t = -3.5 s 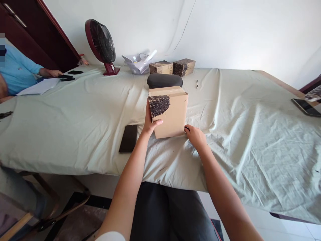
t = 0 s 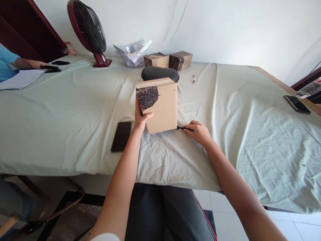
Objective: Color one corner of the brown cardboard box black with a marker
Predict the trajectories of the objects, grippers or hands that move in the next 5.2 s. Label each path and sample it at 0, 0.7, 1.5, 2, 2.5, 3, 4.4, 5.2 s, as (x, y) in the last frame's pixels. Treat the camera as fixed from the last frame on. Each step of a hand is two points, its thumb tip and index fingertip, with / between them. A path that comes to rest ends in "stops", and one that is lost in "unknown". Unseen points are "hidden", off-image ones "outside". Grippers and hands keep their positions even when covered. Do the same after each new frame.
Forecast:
brown cardboard box with a blackened corner: (159, 107) (159, 107) (159, 106) (160, 106) (166, 112) (166, 114) (165, 114) (169, 109)
black marker pen: (189, 129) (185, 129) (191, 128) (197, 131) (210, 143) stops
left hand: (153, 115)/(140, 93) (153, 115)/(139, 92) (153, 115)/(138, 92) (154, 115)/(138, 92) (143, 107)/(149, 97) (131, 129)/(114, 124) (136, 128)/(116, 116) (158, 111)/(156, 94)
right hand: (184, 130)/(182, 128) (179, 129)/(178, 126) (181, 128)/(184, 129) (182, 129)/(186, 134) (177, 123)/(179, 105) (175, 126)/(177, 109) (175, 125)/(175, 111) (185, 121)/(182, 107)

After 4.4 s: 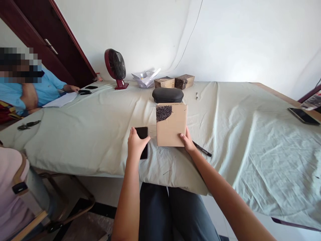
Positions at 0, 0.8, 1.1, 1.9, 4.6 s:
brown cardboard box with a blackened corner: (172, 125) (175, 121) (176, 129) (175, 120) (184, 118)
left hand: (148, 136)/(133, 126) (166, 122)/(164, 109) (164, 126)/(167, 117) (155, 122)/(157, 114) (164, 127)/(170, 125)
right hand: (180, 133)/(180, 122) (188, 130)/(186, 119) unknown

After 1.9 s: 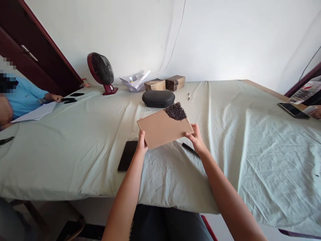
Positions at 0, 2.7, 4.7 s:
brown cardboard box with a blackened corner: (165, 127) (174, 123) (175, 130)
left hand: (142, 130)/(146, 121) (153, 135)/(161, 132) (153, 133)/(154, 124)
right hand: (184, 132)/(188, 128) (192, 126)/(190, 117) (179, 143)/(173, 131)

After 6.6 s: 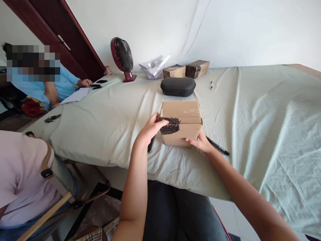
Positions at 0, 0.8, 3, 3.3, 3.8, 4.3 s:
black marker pen: (218, 147) (218, 147) (195, 118) (191, 120) (186, 123) (188, 121)
left hand: (168, 122)/(162, 122) (171, 141)/(167, 128) (173, 143)/(170, 130) stops

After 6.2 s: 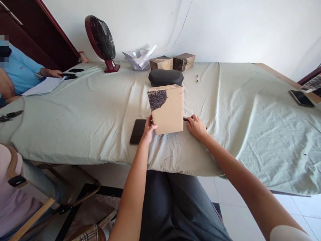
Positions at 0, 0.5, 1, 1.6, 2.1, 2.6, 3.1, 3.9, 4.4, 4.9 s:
black marker pen: (193, 123) (196, 125) (199, 125) stops
black smartphone: (137, 131) (137, 131) (137, 131) (141, 128) (139, 125) (136, 112) (156, 108) (145, 112) (140, 129) (142, 132)
left hand: (156, 126)/(156, 115) (156, 126)/(156, 114) (156, 126)/(156, 115) (148, 128)/(140, 120) (147, 128)/(133, 123) (147, 113)/(130, 111) (166, 111)/(149, 106) (155, 115)/(137, 109) (147, 123)/(139, 119) unknown
right hand: (187, 121)/(185, 120) (186, 123)/(189, 125) (185, 123)/(186, 120) (174, 124)/(180, 106) (174, 124)/(180, 105) (173, 123)/(179, 106) (173, 124)/(179, 106) (173, 123)/(179, 106) (176, 121)/(181, 105) (188, 114)/(181, 108)

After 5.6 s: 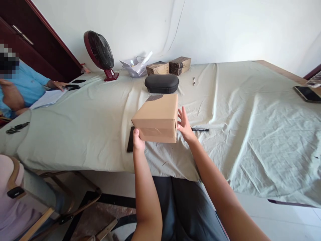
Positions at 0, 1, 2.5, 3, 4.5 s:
brown cardboard box with a blackened corner: (156, 118) (153, 115) (167, 108) (171, 113) (167, 118)
left hand: (134, 128)/(143, 121) (130, 123)/(131, 120) (149, 125)/(138, 116) (155, 130)/(153, 119) (148, 120)/(153, 122)
right hand: (177, 125)/(183, 106) (179, 121)/(179, 110) (183, 120)/(189, 105) (182, 124)/(182, 106) (189, 120)/(181, 106)

